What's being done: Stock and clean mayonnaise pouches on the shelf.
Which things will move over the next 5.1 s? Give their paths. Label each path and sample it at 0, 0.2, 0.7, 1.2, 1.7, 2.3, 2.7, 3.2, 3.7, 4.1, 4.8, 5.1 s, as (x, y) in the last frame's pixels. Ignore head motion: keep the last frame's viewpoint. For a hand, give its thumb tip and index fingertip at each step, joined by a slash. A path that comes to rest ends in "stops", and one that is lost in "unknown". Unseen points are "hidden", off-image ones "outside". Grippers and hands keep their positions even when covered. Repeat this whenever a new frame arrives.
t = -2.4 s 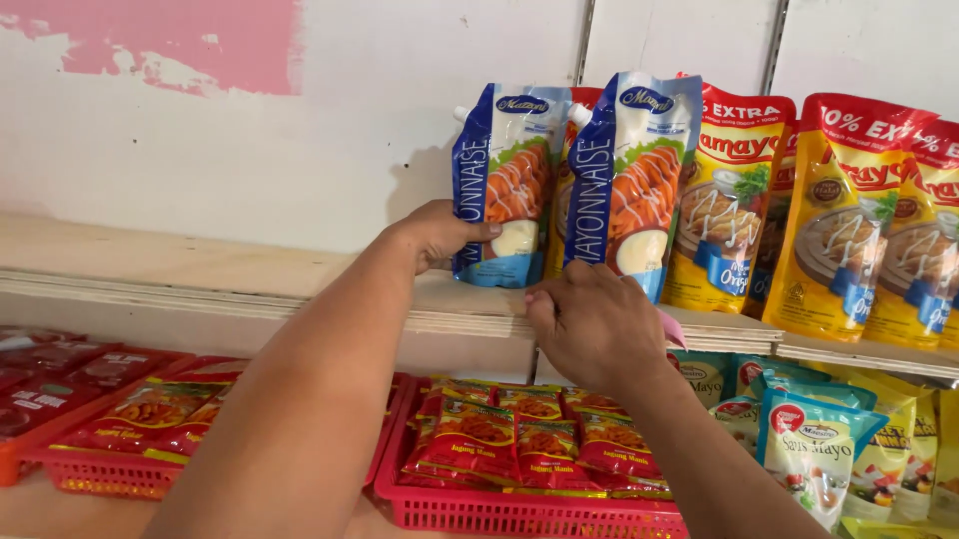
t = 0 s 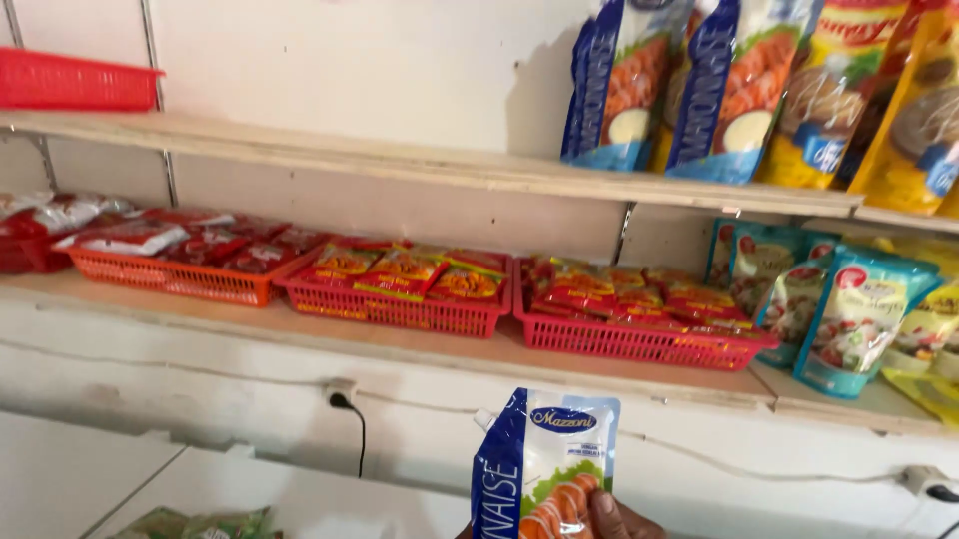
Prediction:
pink cloth: hidden hidden (832, 214) (822, 221) (816, 221) (821, 215) (831, 220) (831, 225) (833, 227) (827, 231) outside outside
blue mayonnaise pouch: hidden (578, 392) (632, 64) (623, 85) (633, 84) (641, 77) (641, 80) (637, 81) (653, 77) (677, 72) hidden hidden

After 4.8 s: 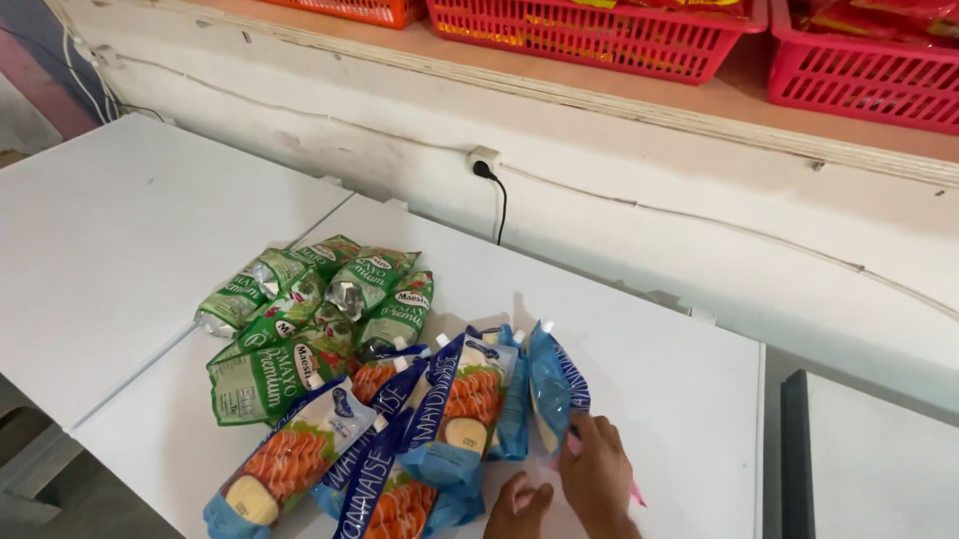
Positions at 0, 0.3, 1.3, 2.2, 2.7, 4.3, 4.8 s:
pink cloth: (634, 491) (576, 502) (542, 491) (571, 482) (676, 494) hidden hidden
blue mayonnaise pouch: (556, 386) (560, 438) (574, 499) (585, 504) (583, 500) (664, 437) (555, 285)
left hand: (552, 493)/(535, 481) (539, 535)/(542, 515) (497, 505)/(492, 497) (503, 496)/(489, 505) outside/(511, 527) unknown
right hand: (558, 441)/(571, 421) (567, 469)/(583, 440) (586, 502)/(573, 487) (613, 484)/(615, 466) (680, 507)/(689, 522) (704, 455)/(687, 426) (674, 203)/(637, 217)

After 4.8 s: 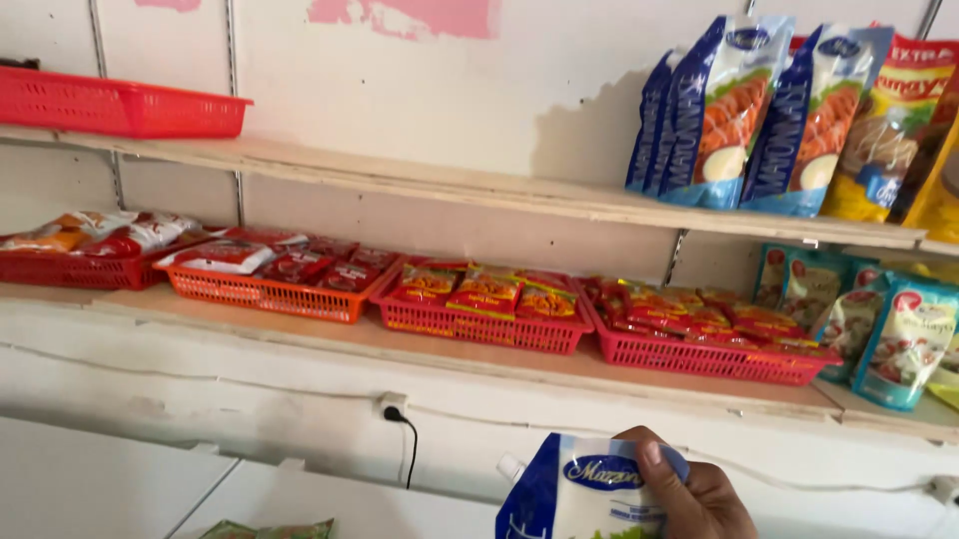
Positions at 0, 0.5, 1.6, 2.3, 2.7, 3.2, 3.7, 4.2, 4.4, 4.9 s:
pink cloth: hidden (727, 224) (717, 207) (714, 210) (712, 209) (733, 241) outside outside outside outside
blue mayonnaise pouch: (587, 509) (660, 281) (606, 120) (617, 127) (624, 123) hidden hidden hidden hidden hidden
right hand: (653, 441)/(627, 448) (753, 165)/(690, 220) (686, 210)/(704, 203) (684, 214)/(704, 209) (683, 212)/(703, 208) (687, 261)/(699, 261) outside outside outside outside

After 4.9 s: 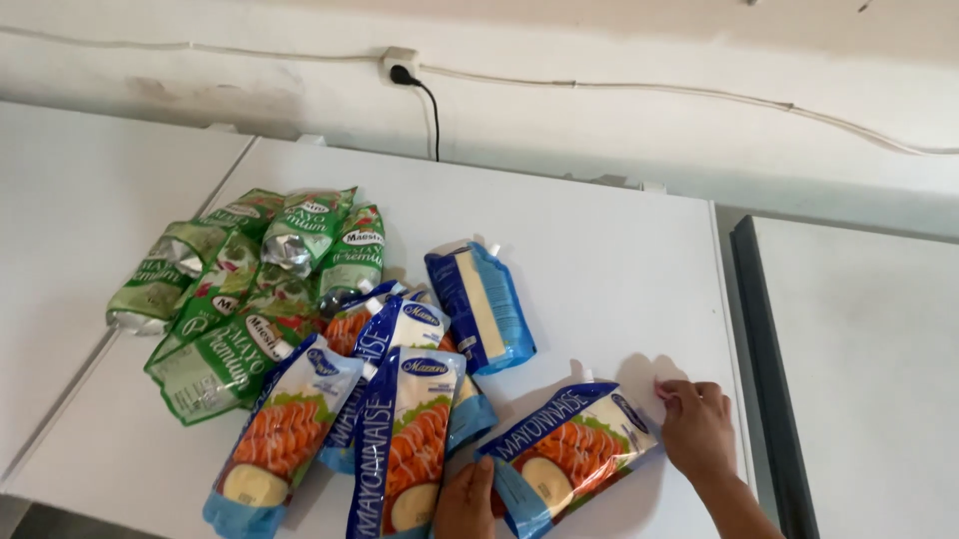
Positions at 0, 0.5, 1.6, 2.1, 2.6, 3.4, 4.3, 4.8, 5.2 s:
pink cloth: (664, 395) (631, 420) (612, 477) (664, 325) outside outside outside outside (777, 62)
blue mayonnaise pouch: (569, 454) (578, 443) hidden hidden (696, 0) outside outside outside hidden
blue mayonnaise pouch: (479, 307) (479, 307) (479, 307) (479, 307) hidden hidden hidden hidden (504, 342)
left hand: (492, 460)/(500, 476) (549, 516)/(541, 502) unknown
right hand: (653, 413)/(646, 393) (640, 438)/(644, 421) (646, 414)/(614, 430) unknown

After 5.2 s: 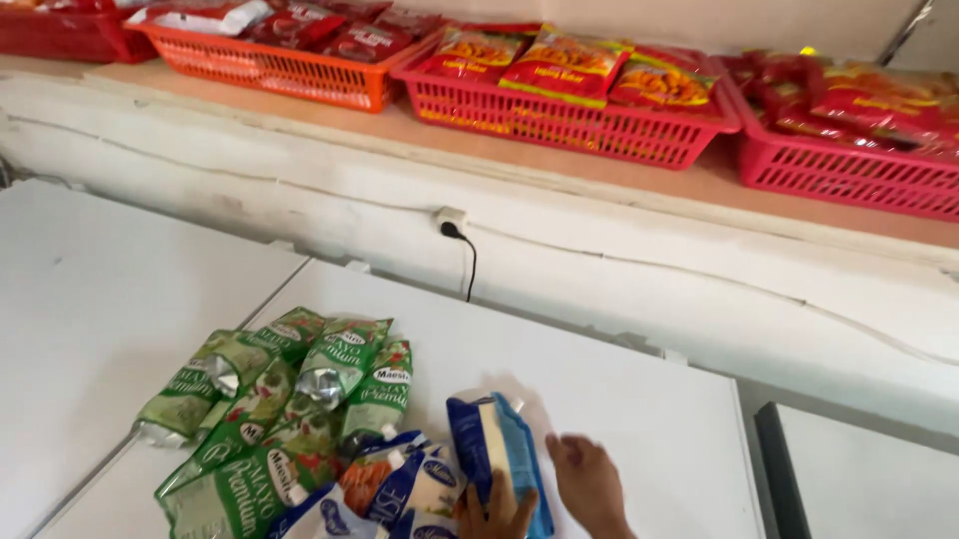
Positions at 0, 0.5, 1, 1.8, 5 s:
pink cloth: (755, 274) (538, 532) outside (603, 530) hidden
blue mayonnaise pouch: (499, 457) (508, 511) outside outside (769, 194)
left hand: (525, 492)/(526, 469) (476, 529)/(486, 506) unknown
right hand: (556, 429)/(562, 438) (533, 499)/(532, 480) outside outside outside/(767, 63)

